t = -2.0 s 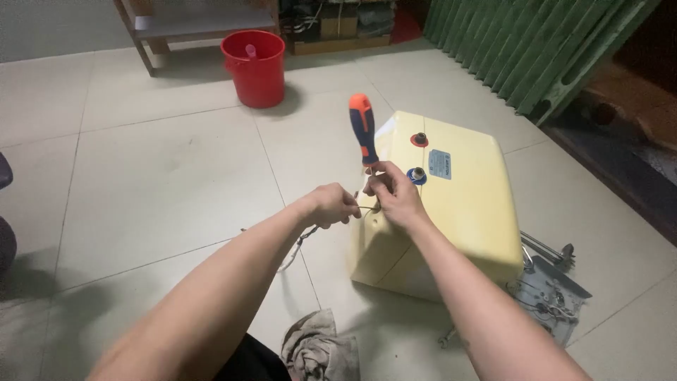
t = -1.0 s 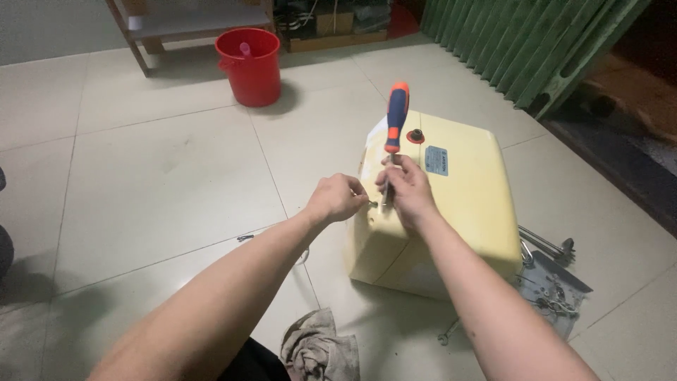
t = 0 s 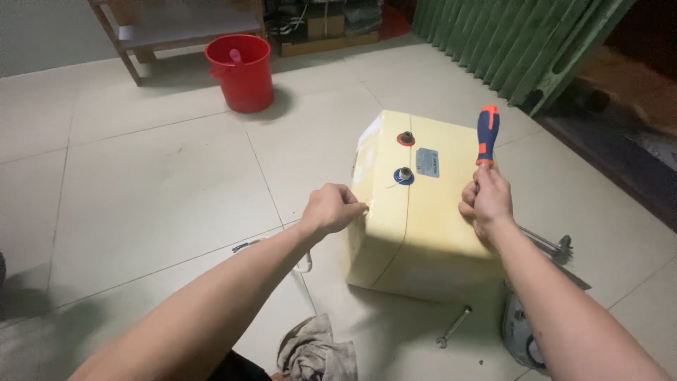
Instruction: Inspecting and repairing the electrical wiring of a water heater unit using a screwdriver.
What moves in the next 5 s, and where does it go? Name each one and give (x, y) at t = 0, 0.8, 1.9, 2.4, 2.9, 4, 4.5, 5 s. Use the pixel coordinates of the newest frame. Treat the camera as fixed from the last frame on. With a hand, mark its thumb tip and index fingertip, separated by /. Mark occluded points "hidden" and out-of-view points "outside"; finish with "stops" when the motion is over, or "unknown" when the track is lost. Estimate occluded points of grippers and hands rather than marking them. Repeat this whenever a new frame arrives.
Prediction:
orange and blue screwdriver: (486, 151) (485, 149) (487, 150) (487, 151) (487, 152) (527, 167) (537, 175) (533, 175)
right hand: (488, 160)/(477, 174) (486, 160)/(476, 178) (488, 161)/(476, 178) (488, 161)/(476, 179) (486, 161)/(477, 178) (516, 180)/(500, 190) (528, 189)/(508, 199) (521, 188)/(502, 200)

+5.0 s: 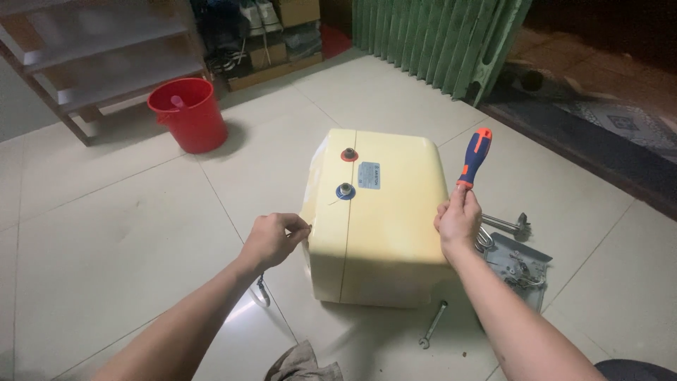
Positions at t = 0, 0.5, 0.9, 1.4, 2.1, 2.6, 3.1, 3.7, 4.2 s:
white electrical cable with exposed wires: (264, 297) (274, 295) (281, 293) (271, 304) (278, 292) (249, 302) (282, 290) (286, 294) (278, 298)
left hand: (304, 233)/(306, 231) (297, 236)/(308, 231) (302, 241)/(309, 232) (298, 246)/(301, 233) (298, 234)/(304, 226) (304, 232)/(309, 232) (305, 234)/(314, 232) (307, 242)/(314, 230) (294, 246)/(299, 239)

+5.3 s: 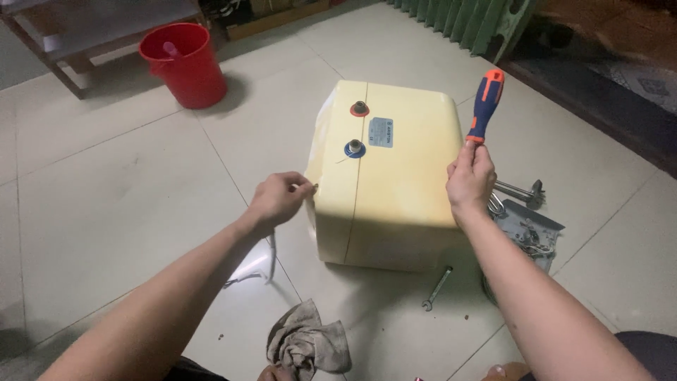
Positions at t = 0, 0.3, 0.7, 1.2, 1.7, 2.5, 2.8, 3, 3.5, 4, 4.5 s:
white electrical cable with exposed wires: (273, 259) (285, 262) (290, 262) (282, 256) (300, 254) (302, 252) (272, 246) (235, 253) (231, 252) (231, 256) (242, 250)
left hand: (307, 186)/(310, 189) (314, 193)/(321, 190) (314, 195)/(307, 206) (312, 187)/(310, 195) (321, 190)/(317, 194) (296, 216)/(296, 218) (289, 190)/(295, 204) (288, 186)/(287, 200) (286, 184)/(292, 178) (295, 186)/(296, 182) (289, 191)/(293, 189)

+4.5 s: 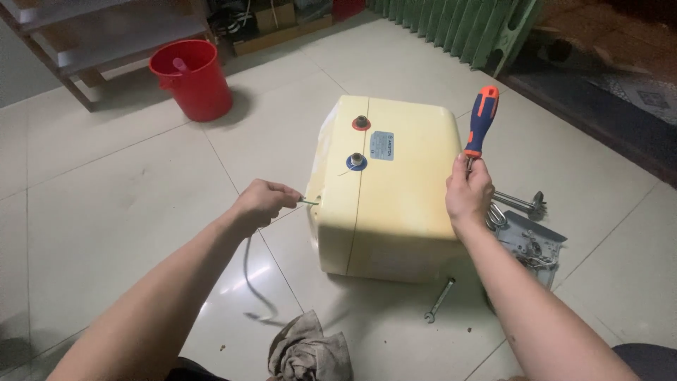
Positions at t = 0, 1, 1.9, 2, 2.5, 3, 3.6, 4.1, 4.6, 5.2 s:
white electrical cable with exposed wires: (246, 259) (259, 255) (277, 255) (276, 255) (262, 258) (268, 259) (273, 258) (282, 256) (286, 254) (293, 256)
left hand: (293, 202)/(297, 200) (312, 201)/(317, 196) (315, 202)/(315, 206) (314, 204)/(314, 208) (314, 198)/(310, 205) (316, 196)/(311, 206) (316, 205)/(318, 208) (312, 207)/(320, 205) (317, 201)/(315, 205) (317, 197)/(312, 207)

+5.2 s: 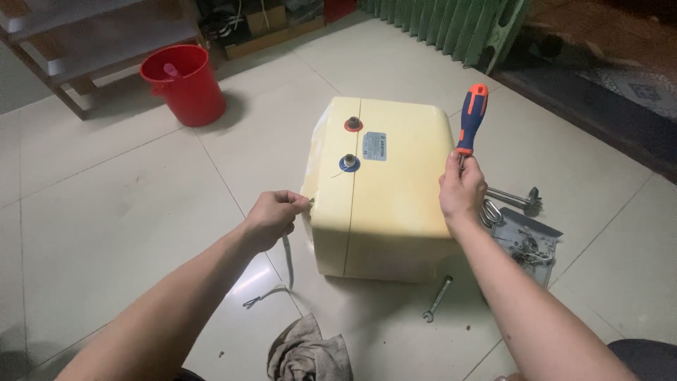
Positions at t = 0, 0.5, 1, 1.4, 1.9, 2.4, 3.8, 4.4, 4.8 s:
white electrical cable with exposed wires: (289, 259) (263, 265) (279, 264) (276, 263) (304, 263) (224, 260) (243, 254) (247, 256) (229, 280)
left hand: (312, 199)/(307, 209) (305, 208)/(303, 215) (306, 206)/(308, 211) (312, 201)/(310, 211) (304, 235)/(308, 247) (277, 200)/(279, 191) (294, 196)/(296, 205) (291, 194)/(295, 195) (285, 192)/(302, 191)

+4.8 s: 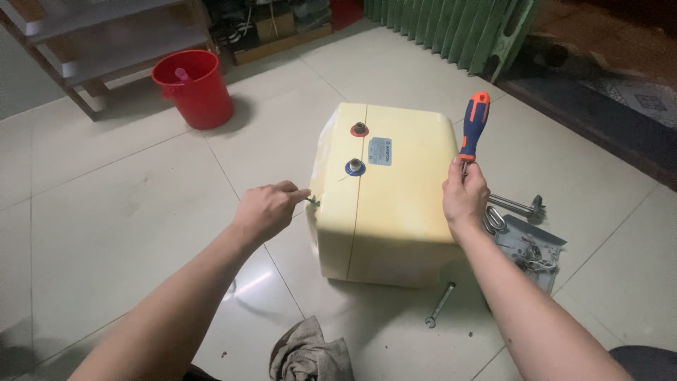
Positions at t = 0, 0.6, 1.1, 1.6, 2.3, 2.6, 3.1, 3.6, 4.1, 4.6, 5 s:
white electrical cable with exposed wires: (234, 282) (251, 272) (248, 267) (268, 268) (269, 269) (265, 275) (283, 266) (208, 267) (214, 263) (251, 253) (241, 271)
left hand: (290, 195)/(307, 194) (305, 207)/(307, 205) (308, 202)/(308, 201) (315, 204)/(315, 205) (314, 210)/(314, 206) (319, 214)/(322, 205) (303, 263)/(303, 252) (266, 204)/(268, 195) (268, 209)/(271, 203) (284, 208)/(290, 200) (294, 202)/(298, 194)

